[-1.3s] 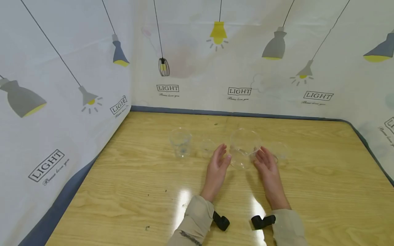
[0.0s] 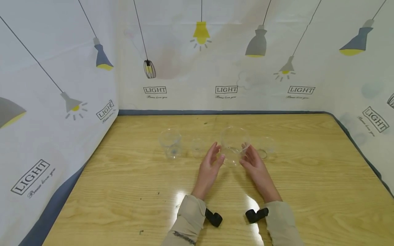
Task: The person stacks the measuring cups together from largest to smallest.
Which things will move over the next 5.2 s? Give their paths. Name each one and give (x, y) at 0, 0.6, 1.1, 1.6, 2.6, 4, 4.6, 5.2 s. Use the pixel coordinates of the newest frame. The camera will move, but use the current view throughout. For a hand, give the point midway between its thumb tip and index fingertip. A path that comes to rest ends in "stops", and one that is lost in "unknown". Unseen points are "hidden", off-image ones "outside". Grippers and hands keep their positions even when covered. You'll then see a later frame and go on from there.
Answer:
large clear measuring cup: (235, 145) (235, 146) (236, 148) (237, 150) stops
left hand: (219, 147) (222, 149) (222, 150) (223, 150) (222, 152) (201, 150) (190, 152) (182, 151)

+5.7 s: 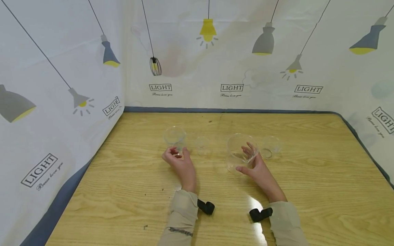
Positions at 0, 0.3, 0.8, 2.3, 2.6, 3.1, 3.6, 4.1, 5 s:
left hand: (181, 146) (179, 145) (177, 141) (178, 138) (178, 138) (177, 138) (177, 138) (177, 139) (183, 139)

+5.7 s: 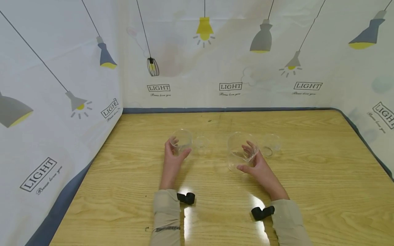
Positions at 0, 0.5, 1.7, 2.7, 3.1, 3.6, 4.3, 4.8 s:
medium clear measuring cup: (183, 143) (183, 145) (185, 149) (186, 151) (187, 151) (188, 154) (192, 156) (196, 157)
left hand: (183, 142) (183, 143) (186, 147) (186, 149) (187, 150) (189, 151) (192, 153) (196, 154)

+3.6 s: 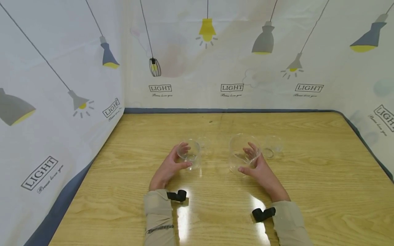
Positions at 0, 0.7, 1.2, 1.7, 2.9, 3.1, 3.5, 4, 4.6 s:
medium clear measuring cup: (190, 154) (193, 156) (197, 157) (199, 157) (207, 158) stops
left hand: (190, 152) (193, 153) (197, 155) (199, 154) (205, 155) (207, 155) (207, 154) (206, 152) (208, 151)

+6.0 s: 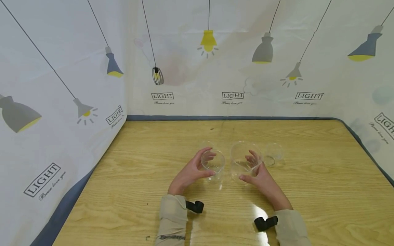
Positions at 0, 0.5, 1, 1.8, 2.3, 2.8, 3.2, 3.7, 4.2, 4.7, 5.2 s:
medium clear measuring cup: (213, 164) (214, 164) (212, 163) (210, 158) (209, 155) (211, 151) (213, 148) (216, 145) (220, 143) (228, 142) (233, 142)
left hand: (213, 157) (213, 158) (212, 156) (211, 151) (210, 146) (211, 143) (212, 140) (217, 137) (220, 135) (228, 135) (233, 135)

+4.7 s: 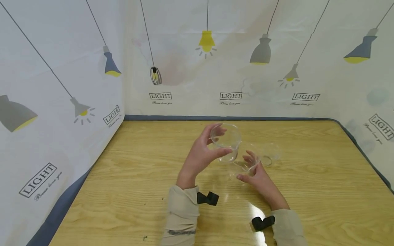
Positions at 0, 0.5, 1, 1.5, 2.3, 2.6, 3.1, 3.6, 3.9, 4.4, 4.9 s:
medium clear measuring cup: (226, 142) (231, 142) (236, 142) (241, 144) (245, 147) (245, 149) (247, 152) stops
left hand: (226, 135) (231, 136) (237, 136) (241, 137) (244, 139) (244, 140) (247, 144) stops

